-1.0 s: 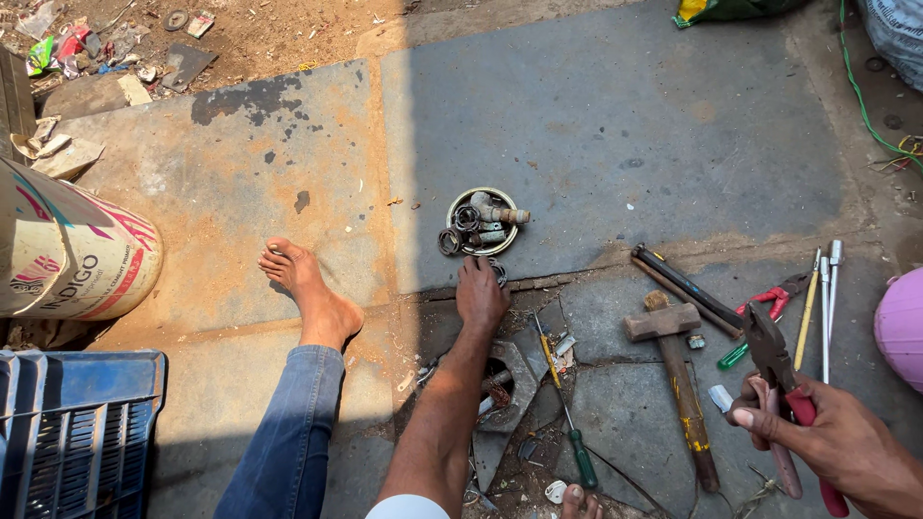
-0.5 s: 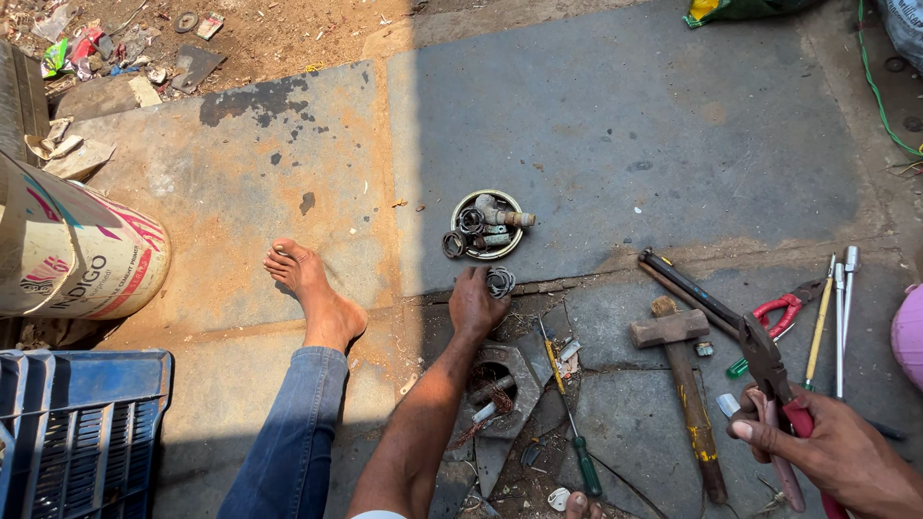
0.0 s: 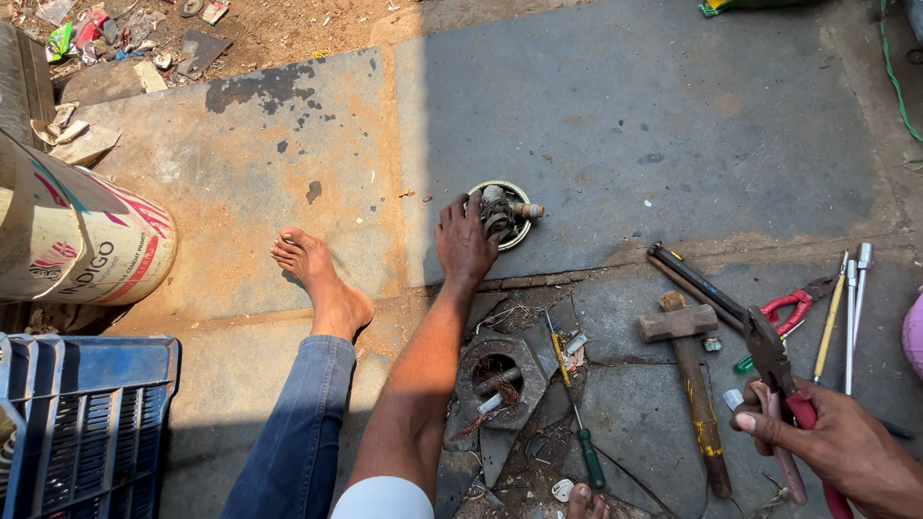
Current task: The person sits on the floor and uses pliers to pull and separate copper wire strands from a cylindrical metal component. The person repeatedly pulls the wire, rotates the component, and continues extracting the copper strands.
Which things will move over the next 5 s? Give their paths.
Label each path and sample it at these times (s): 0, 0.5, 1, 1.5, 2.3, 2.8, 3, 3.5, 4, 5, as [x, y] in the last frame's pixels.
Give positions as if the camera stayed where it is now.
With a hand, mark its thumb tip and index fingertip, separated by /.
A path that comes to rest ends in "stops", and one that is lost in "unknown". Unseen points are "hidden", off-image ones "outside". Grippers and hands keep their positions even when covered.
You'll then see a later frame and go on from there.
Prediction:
red-handled pliers: [786, 401] [796, 448] [723, 494] [644, 465] outside outside stops
grey metal cylinder with copper wire: [490, 404] [490, 404] [487, 412] [445, 426] [338, 399] [371, 390] [428, 423] [501, 480] [515, 501] [531, 505]
small grey metal piece: [574, 343] [574, 343] [574, 343] [574, 343] [572, 303] [570, 258] [413, 332] [433, 368] stops
left hand: [495, 240]/[474, 196] [457, 367]/[443, 355] [490, 432]/[474, 410] [453, 470]/[449, 442] [327, 428]/[340, 408] [366, 421]/[378, 406] [423, 453]/[427, 431] outside/[502, 482] outside/[493, 480] outside/[496, 515]
right hand: [738, 414]/[759, 415] [732, 439]/[752, 436] [704, 484]/[730, 476] [648, 457]/[677, 423] [587, 361]/[572, 348] [539, 289]/[545, 270] [570, 378]/[576, 348] outside outside outside

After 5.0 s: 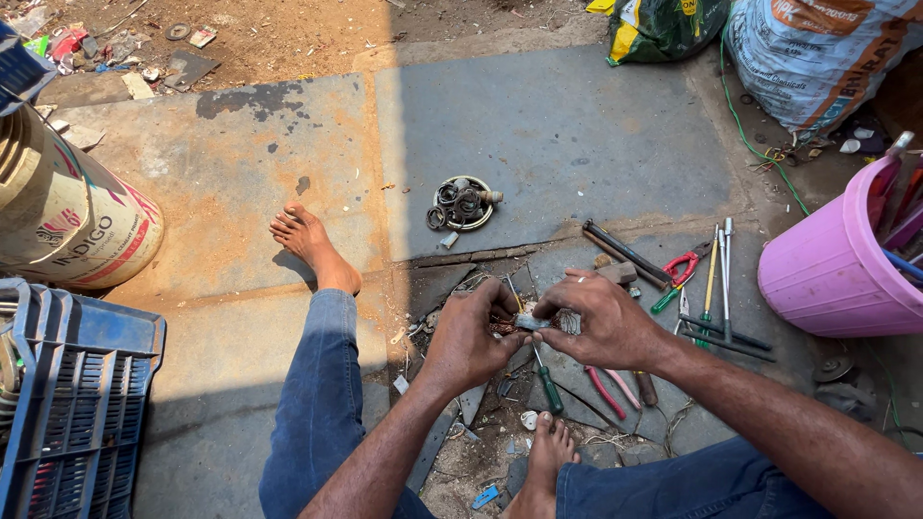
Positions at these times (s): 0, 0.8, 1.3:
left hand: [529, 340]/[509, 314] [526, 331]/[511, 307] [540, 326]/[533, 303]
right hand: [541, 339]/[540, 320] [549, 310]/[548, 311] [553, 307]/[552, 308]

